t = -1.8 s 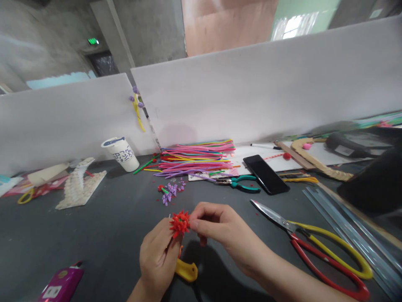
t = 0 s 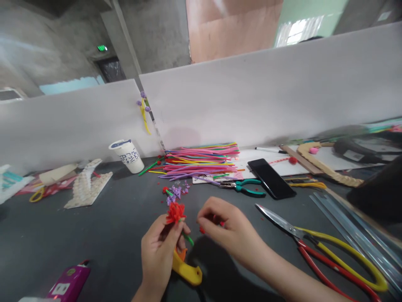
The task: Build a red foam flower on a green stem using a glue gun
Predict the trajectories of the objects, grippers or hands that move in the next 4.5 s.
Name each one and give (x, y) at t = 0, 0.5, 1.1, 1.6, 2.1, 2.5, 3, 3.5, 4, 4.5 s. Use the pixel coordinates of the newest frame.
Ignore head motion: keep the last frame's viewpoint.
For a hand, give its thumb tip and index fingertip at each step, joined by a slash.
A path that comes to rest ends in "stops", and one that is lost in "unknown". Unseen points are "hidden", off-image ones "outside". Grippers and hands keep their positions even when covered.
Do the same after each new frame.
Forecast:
red foam flower on green stem: (177, 215) (174, 205) (158, 201) (189, 221) (188, 222) (186, 214) (155, 204) (152, 218) (161, 210) (163, 210)
yellow hot glue gun: (182, 267) (195, 247) (212, 219) (208, 226) (205, 227) (213, 226) (211, 223) (213, 241) (211, 247) (209, 246)
left hand: (181, 222)/(184, 224) (174, 212)/(178, 221) (161, 207)/(165, 213) (193, 223)/(190, 238) (195, 225)/(190, 238) (190, 221)/(188, 231) (162, 212)/(161, 213) (161, 218)/(161, 218) (168, 217)/(165, 225) (168, 217)/(165, 227)
right hand: (199, 225)/(198, 233) (185, 265)/(175, 256) (203, 222)/(206, 226) (200, 223)/(199, 227) (199, 227)/(201, 231) (202, 220)/(201, 222) (202, 237)/(211, 243) (203, 251)/(216, 259) (199, 241)/(213, 259) (203, 243)/(217, 259)

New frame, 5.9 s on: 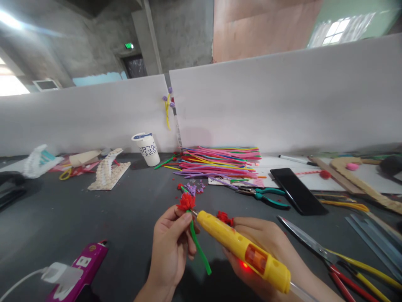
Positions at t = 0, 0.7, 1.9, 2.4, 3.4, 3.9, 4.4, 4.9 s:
red foam flower on green stem: (187, 204) (181, 196) (194, 200) (204, 206) (210, 213) (213, 216) (213, 216) (203, 217)
yellow hot glue gun: (242, 250) (195, 259) (209, 274) stops
small red foam petal: hidden hidden hidden (217, 214) (221, 218) (221, 220) (226, 214) hidden
left hand: (193, 212)/(188, 221) (187, 203)/(185, 212) (200, 206)/(198, 215) (211, 213)/(209, 218) (216, 221)/(214, 228) (219, 225)/(214, 233) (219, 225)/(216, 232) (210, 224)/(208, 219)
right hand: (227, 250)/(244, 264) (208, 268)/(198, 259) (217, 229)/(215, 233) (220, 218)/(218, 218) (229, 216)/(227, 224) (224, 220)/(222, 228) (223, 222)/(220, 227) (227, 228)/(225, 235)

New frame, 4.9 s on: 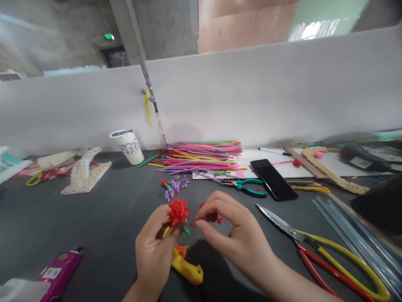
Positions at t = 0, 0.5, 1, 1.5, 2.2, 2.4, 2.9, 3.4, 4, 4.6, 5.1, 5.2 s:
red foam flower on green stem: (178, 211) (181, 227) (179, 232) (184, 229) (178, 224) (181, 224) (182, 224) (181, 227) (188, 219) (187, 223) stops
left hand: (185, 218)/(184, 213) (187, 232)/(189, 228) (186, 233)/(189, 227) (187, 233)/(193, 229) (180, 229)/(188, 221) (182, 230)/(191, 222) (184, 232)/(193, 224) (184, 229)/(190, 221) (188, 233)/(179, 207) (183, 228)/(179, 207) stops
right hand: (200, 220)/(197, 227) (191, 229)/(194, 237) (193, 227)/(197, 239) (193, 222)/(197, 233) (191, 225)/(192, 230) (191, 232)/(192, 233) (191, 230)/(195, 234) (190, 229)/(194, 234) (196, 218)/(200, 223) (199, 220)/(199, 227) (197, 220)/(195, 228) (197, 220)/(194, 229)

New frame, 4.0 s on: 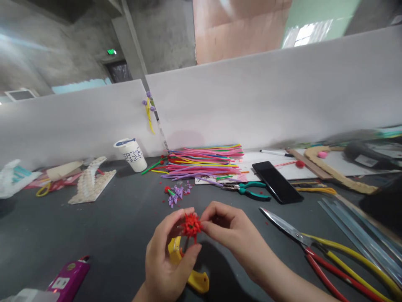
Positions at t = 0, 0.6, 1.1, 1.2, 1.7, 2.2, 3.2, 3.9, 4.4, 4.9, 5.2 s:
left hand: (192, 240)/(182, 213) (187, 234)/(182, 214) (187, 231)/(180, 214) (187, 232)/(180, 214) (188, 231)/(181, 215) stops
right hand: (199, 224)/(203, 228) (202, 226)/(202, 233) (200, 226)/(198, 234) (200, 226)/(198, 235) (200, 226)/(197, 233) (200, 227)/(197, 235) (200, 218)/(199, 225) (200, 219)/(201, 226) (199, 220)/(201, 229) stops

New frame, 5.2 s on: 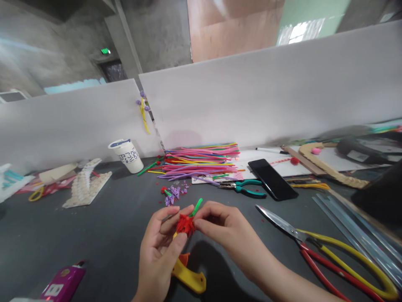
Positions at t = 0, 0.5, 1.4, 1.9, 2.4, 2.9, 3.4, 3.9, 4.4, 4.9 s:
red foam flower on green stem: (186, 224) (186, 224) (186, 225) (221, 214) (199, 232) (179, 233) (170, 226) (160, 211) (168, 226) (181, 242)
yellow hot glue gun: (183, 273) (183, 273) (183, 273) (183, 273) (183, 273) (177, 274) (191, 248) (230, 225) (235, 223) (215, 217)
small red foam petal: hidden hidden hidden hidden hidden hidden hidden (172, 208) (173, 264) (173, 264)
left hand: (183, 229)/(175, 213) (183, 228)/(175, 211) (180, 224)/(173, 203) (158, 202)/(158, 225) (203, 241)/(200, 236) (181, 236)/(185, 235) (176, 230)/(171, 227) (165, 221)/(166, 231) (169, 229)/(167, 228) (177, 239)/(178, 236)
right hand: (194, 221)/(195, 230) (195, 222)/(195, 229) (194, 221)/(188, 225) (216, 218)/(210, 219) (204, 236)/(200, 242) (182, 282)/(180, 262) (203, 268)/(194, 250) (218, 242)/(213, 235) (208, 232)/(208, 236) (196, 236)/(193, 236)

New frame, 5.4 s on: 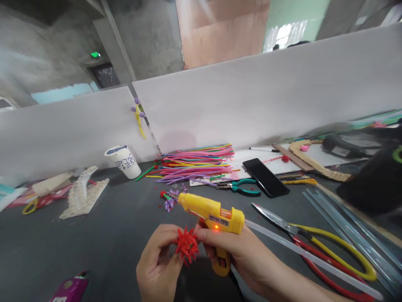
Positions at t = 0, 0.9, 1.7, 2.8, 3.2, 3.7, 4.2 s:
red foam flower on green stem: (187, 244) (167, 213) (167, 212) (167, 212) (167, 212) (158, 209) (159, 203)
yellow hot glue gun: (214, 216) (207, 255) (204, 254) (202, 252) (202, 252) (203, 246) (175, 268)
left hand: (184, 244)/(184, 242) (170, 219)/(165, 230) (170, 219)/(165, 231) (172, 219)/(167, 231) (171, 219)/(167, 229) (163, 214)/(162, 228) (165, 210)/(160, 219)
right hand: (194, 232)/(197, 236) (204, 254)/(217, 265) (201, 260)/(217, 263) (200, 258)/(217, 262) (199, 255)/(217, 261) (200, 246)/(210, 253) (191, 273)/(184, 262)

